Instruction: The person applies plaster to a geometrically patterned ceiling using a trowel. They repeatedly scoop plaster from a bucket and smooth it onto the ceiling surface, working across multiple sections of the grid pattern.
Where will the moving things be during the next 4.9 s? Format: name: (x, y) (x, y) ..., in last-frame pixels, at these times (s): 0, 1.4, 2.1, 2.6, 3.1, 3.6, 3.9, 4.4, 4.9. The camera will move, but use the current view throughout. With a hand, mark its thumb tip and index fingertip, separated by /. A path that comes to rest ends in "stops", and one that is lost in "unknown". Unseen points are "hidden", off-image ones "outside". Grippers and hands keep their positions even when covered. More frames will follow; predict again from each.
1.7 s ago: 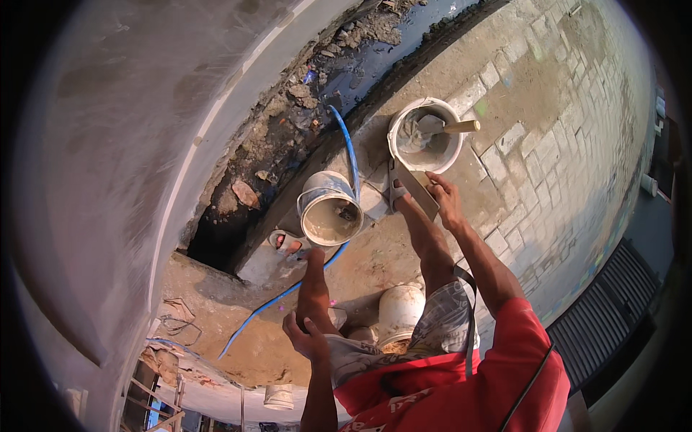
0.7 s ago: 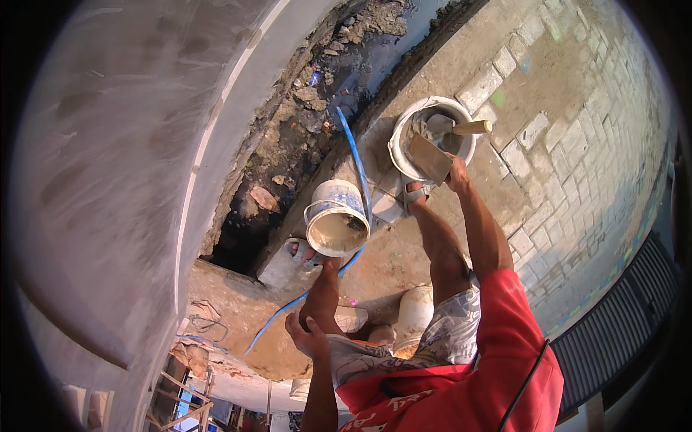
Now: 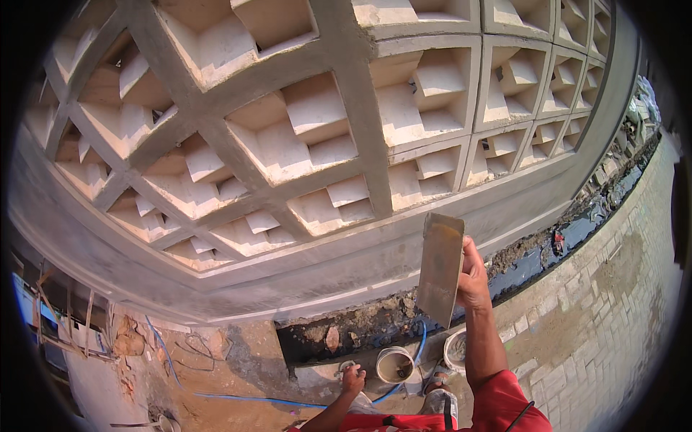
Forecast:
flat plastering trowel with wooden handle: (441, 269) (385, 147) (386, 170) (391, 122) (396, 156) (394, 252) (421, 253) (396, 250) (393, 245)
left hand: (361, 372)/(356, 367) (330, 384)/(329, 383) (330, 382)/(330, 382) (330, 387)/(330, 386) (330, 393)/(329, 392) (328, 394)/(328, 394) (326, 405)/(323, 401) (326, 414)/(325, 412) (313, 412)/(308, 406)
right hand: (453, 271)/(451, 241) (388, 168)/(388, 126) (392, 186)/(389, 148) (395, 146)/(390, 104) (402, 172)/(398, 129) (402, 255)/(401, 228) (432, 248)/(420, 240) (408, 255)/(402, 233) (404, 250)/(405, 228)

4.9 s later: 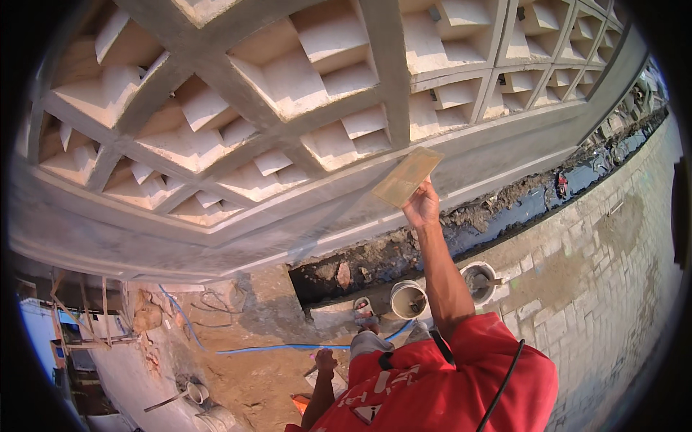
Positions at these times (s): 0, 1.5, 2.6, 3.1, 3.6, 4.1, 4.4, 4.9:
flat plastering trowel with wooden handle: (408, 178) (359, 173) (375, 181) (282, 214) (329, 202) (292, 245) (371, 234) (377, 187)
left hand: (337, 354)/(332, 349) (345, 368)/(341, 360) (342, 355)/(341, 351) (284, 331)/(283, 329) (299, 334)/(300, 332) (288, 337)/(289, 336) (294, 315)/(294, 314) (293, 313)/(294, 313)
right hand: (420, 182)/(418, 160) (366, 170)/(376, 157) (388, 174)/(390, 160) (291, 211)/(302, 195) (336, 199)/(342, 182) (300, 241)/(301, 222) (379, 235)/(374, 217) (386, 186)/(385, 169)

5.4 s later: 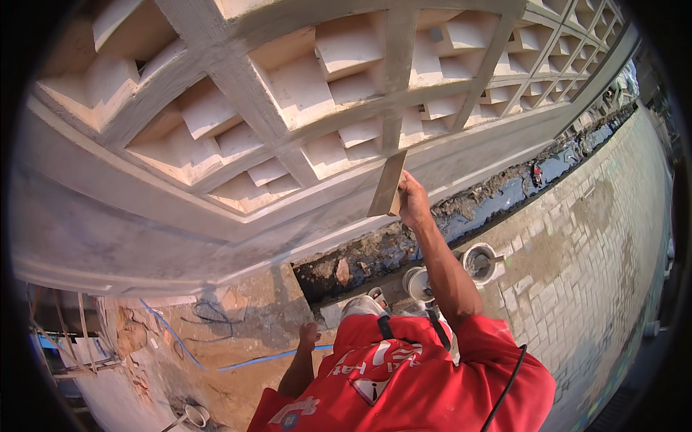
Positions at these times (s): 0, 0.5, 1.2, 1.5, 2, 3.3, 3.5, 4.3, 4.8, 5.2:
flat plastering trowel with wooden handle: (388, 186) (363, 227) (360, 189) (293, 241) (410, 173) (371, 278) (416, 293) (429, 300) (445, 296) (451, 293)
left hand: (315, 323)/(316, 323) (316, 321)/(316, 321) (316, 324)/(316, 323) (319, 336)/(319, 335) (317, 329)/(318, 329) (345, 337)/(345, 337) (370, 347)/(370, 346) (389, 309)/(384, 308) (392, 297)/(387, 296) (398, 290)/(393, 290)
right hand: (400, 182)/(393, 166) (374, 222)/(362, 206) (371, 185)/(370, 170) (302, 231)/(297, 215) (423, 171)/(418, 158) (373, 271)/(369, 264) (416, 282)/(415, 279) (431, 296)/(427, 291) (450, 294)/(446, 288) (455, 281)/(451, 288)

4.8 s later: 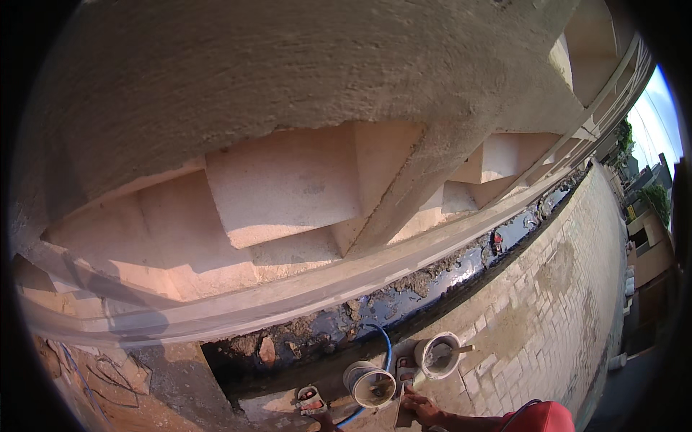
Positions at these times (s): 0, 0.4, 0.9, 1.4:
flat plastering trowel with wooden handle: (403, 409) (410, 404) (419, 401) (458, 344)
left hand: (331, 405)/(323, 402) (339, 398)/(332, 396) (347, 403)/(340, 401) (345, 429)/(340, 425)
right hand: (410, 407)/(406, 399) (417, 390)/(411, 397) (422, 399)/(418, 394) (470, 345)/(458, 327)

